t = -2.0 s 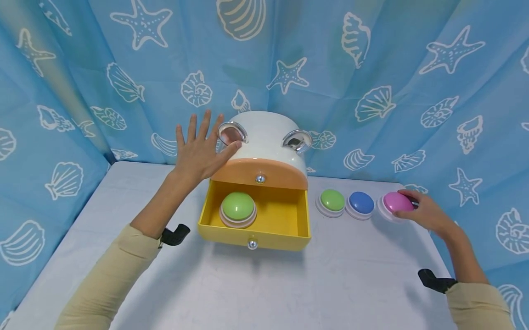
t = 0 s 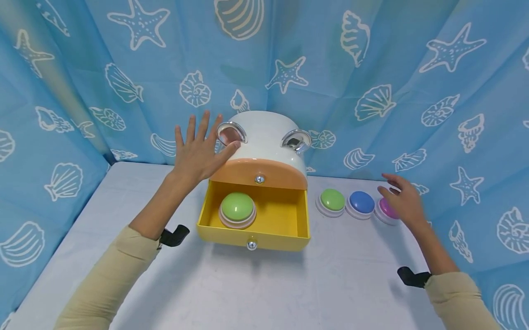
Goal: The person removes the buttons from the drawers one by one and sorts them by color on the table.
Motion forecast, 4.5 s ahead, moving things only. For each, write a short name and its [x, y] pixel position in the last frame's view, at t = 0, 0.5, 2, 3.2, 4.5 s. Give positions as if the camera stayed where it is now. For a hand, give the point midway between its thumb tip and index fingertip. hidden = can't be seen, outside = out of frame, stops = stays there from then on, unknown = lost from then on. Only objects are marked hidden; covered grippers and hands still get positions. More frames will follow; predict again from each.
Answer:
green button: [237, 209] [237, 209] [237, 210] [249, 217] [331, 193]
right hand: [379, 180] [333, 182] [245, 206] [254, 214] [332, 190]

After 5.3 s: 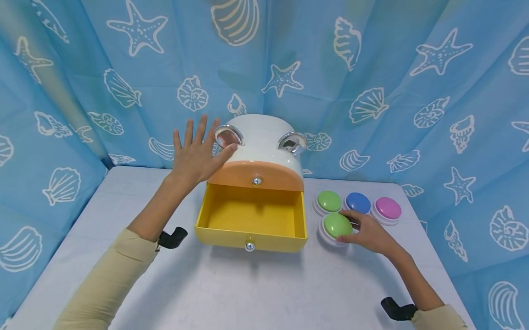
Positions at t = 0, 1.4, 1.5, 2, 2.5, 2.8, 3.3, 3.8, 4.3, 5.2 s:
yellow drawer: [252, 221] [252, 221] [252, 221] [252, 221] [252, 221] [252, 221] [252, 221] [253, 218] [253, 211] [255, 196]
right hand: [338, 223] [335, 218] [335, 216] [325, 222] [278, 249] [263, 251] [256, 245] [255, 240] [255, 230] [257, 200]

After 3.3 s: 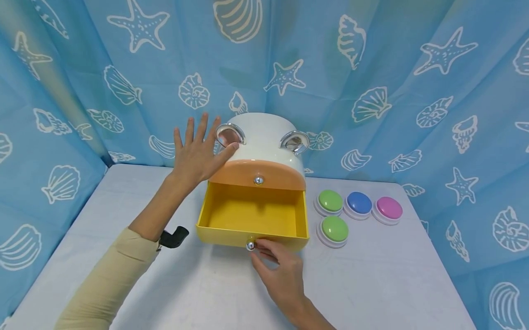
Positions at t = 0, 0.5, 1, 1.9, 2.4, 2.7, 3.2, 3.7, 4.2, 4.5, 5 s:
yellow drawer: [254, 221] [255, 218] [254, 211] [256, 195] stops
right hand: [258, 245] [257, 239] [256, 230] [258, 199] [258, 200] [259, 209] stops

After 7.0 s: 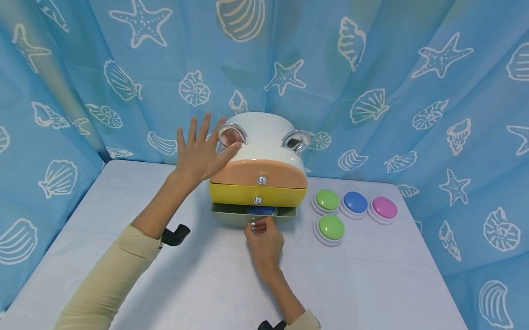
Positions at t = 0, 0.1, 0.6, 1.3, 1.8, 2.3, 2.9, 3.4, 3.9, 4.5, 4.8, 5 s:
gray-green drawer: [254, 215] [254, 218] [254, 224] [254, 233] [255, 236] stops
blue button: [262, 211] [262, 211] [262, 211] [262, 211] [262, 211] [262, 211] [262, 211] [262, 211] [263, 247] stops
right hand: [256, 223] [256, 225] [256, 241] [258, 260] [260, 266] [259, 268] [264, 269] [273, 249] [265, 240] stops

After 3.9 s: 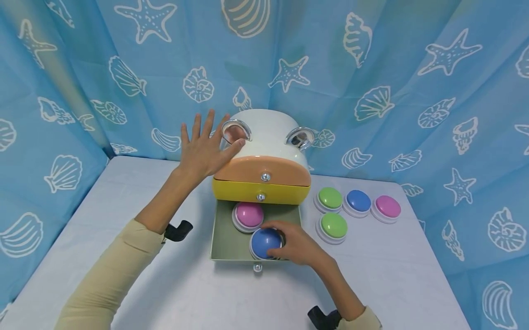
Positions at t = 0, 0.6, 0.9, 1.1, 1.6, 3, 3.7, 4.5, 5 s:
blue button: [266, 244] [265, 244] [265, 244] [265, 244] [266, 237] [363, 224] [370, 230] [365, 230] [364, 229]
right hand: [267, 238] [266, 239] [266, 240] [267, 240] [268, 232] [364, 220] [370, 225] [365, 225] [364, 221]

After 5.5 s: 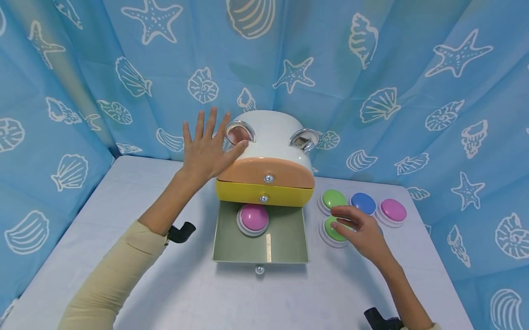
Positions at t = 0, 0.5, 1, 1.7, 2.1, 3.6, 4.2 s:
pink button: [254, 218] [254, 218] [253, 221] [254, 239] [260, 235] [381, 220] [407, 228]
right hand: [332, 215] [273, 220] [258, 216] [252, 235] [257, 232] [373, 215] [399, 222]

